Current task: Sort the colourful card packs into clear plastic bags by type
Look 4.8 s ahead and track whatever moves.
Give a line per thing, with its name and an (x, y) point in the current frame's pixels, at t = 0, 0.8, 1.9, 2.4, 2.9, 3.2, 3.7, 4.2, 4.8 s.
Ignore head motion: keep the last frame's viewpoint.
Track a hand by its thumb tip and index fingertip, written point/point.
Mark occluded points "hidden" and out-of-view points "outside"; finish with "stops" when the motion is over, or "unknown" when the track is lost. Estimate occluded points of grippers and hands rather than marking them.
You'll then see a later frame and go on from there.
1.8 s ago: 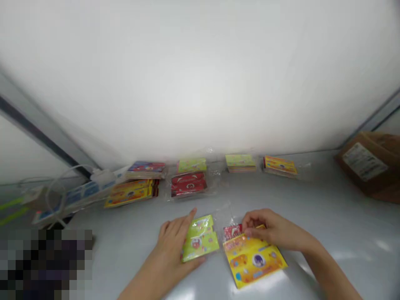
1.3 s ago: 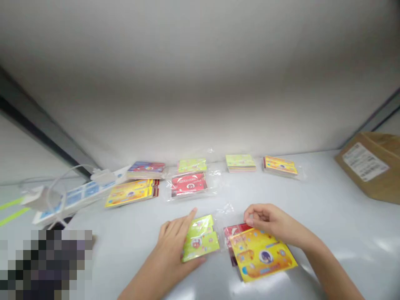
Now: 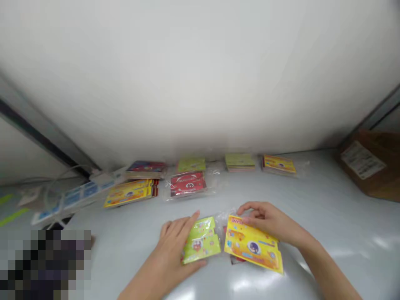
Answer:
yellow card pack: (253, 244) (255, 241) (246, 250) (247, 250) (247, 250) (246, 249) (247, 247) (247, 249) (244, 252)
clear plastic bag with green card packs: (204, 239) (203, 241) (202, 246) (203, 248) (202, 248) (202, 248) (202, 248) (203, 249) (201, 250)
left hand: (200, 259)/(200, 213) (200, 260)/(201, 215) (202, 270)/(204, 217) (203, 272)/(207, 224) (205, 279)/(208, 225) (203, 273)/(208, 226) (206, 280)/(208, 227) (202, 275)/(209, 228) (204, 277)/(210, 229)
right hand: (240, 221)/(238, 219) (242, 219)/(242, 221) (232, 226)/(232, 228) (233, 226)/(232, 227) (232, 224)/(231, 224) (233, 224)/(231, 224) (233, 220)/(233, 220) (232, 223)/(232, 224) (227, 224)/(228, 224)

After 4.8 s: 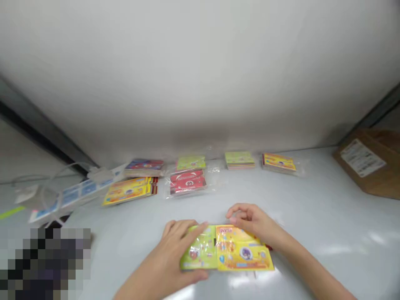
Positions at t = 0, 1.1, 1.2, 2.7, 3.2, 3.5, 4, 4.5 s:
yellow card pack: (244, 248) (245, 245) (244, 244) (235, 244) (217, 241) (215, 238) (213, 236) (204, 238)
clear plastic bag with green card packs: (201, 247) (201, 245) (201, 244) (199, 242) (202, 243) (202, 241) (202, 239) (204, 240)
left hand: (204, 274)/(210, 226) (204, 272)/(208, 225) (205, 271)/(208, 224) (203, 261)/(205, 219) (203, 266)/(207, 220) (203, 262)/(205, 219) stops
right hand: (227, 221)/(228, 221) (236, 226)/(231, 218) (236, 225)/(231, 217) (246, 232)/(242, 225) (238, 226)/(233, 212) (241, 217)/(234, 208) (238, 217)/(230, 217) (236, 241)/(218, 230)

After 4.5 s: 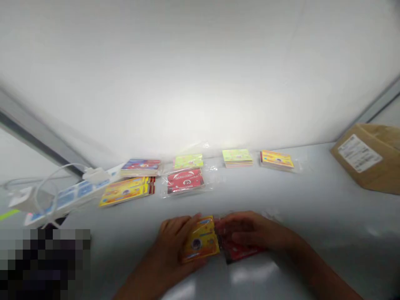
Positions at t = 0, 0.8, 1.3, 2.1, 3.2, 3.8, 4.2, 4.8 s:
red card pack: (242, 242) (242, 242) (242, 242) (247, 248) (257, 228) (243, 233) (245, 230) (238, 223)
right hand: (233, 241)/(215, 230) (234, 214)/(230, 215) (237, 208)/(233, 210) (255, 248)/(248, 230) (251, 194)/(251, 194) (236, 204)/(236, 204) (240, 202)/(239, 202) (237, 198)/(236, 198)

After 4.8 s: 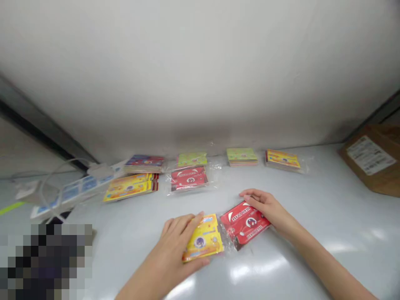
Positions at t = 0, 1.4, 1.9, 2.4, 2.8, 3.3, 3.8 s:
red card pack: (246, 223) (238, 225) (237, 226) (233, 231) (230, 234) stops
right hand: (243, 197)/(241, 197) (238, 200)/(235, 199) (237, 201)/(234, 201) (239, 204)/(238, 212) (239, 209)/(236, 215) stops

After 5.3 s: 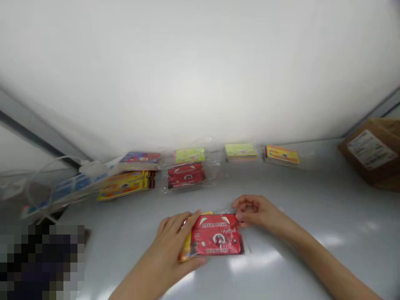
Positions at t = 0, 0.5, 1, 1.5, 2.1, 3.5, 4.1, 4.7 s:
yellow card pack: (187, 244) (185, 247) (207, 213) stops
right hand: (236, 218)/(234, 210) (235, 219)/(233, 213) (235, 228)/(228, 220) (236, 220)/(229, 217) (237, 216)/(230, 214) (259, 203)/(262, 206) (265, 207)/(263, 206) (260, 209)/(261, 209)

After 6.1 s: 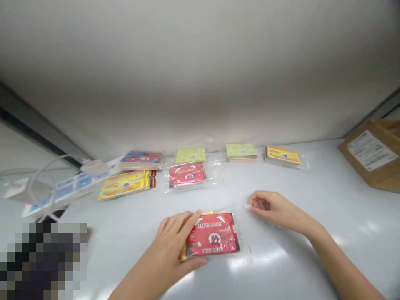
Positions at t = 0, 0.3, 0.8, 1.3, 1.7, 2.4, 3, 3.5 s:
right hand: (251, 209)/(254, 212) (251, 208)/(253, 211) (251, 209)/(253, 211) (247, 220)/(248, 220) (239, 226)/(239, 225) (264, 207)/(260, 202) (262, 205)/(261, 205) (247, 215)/(245, 215)

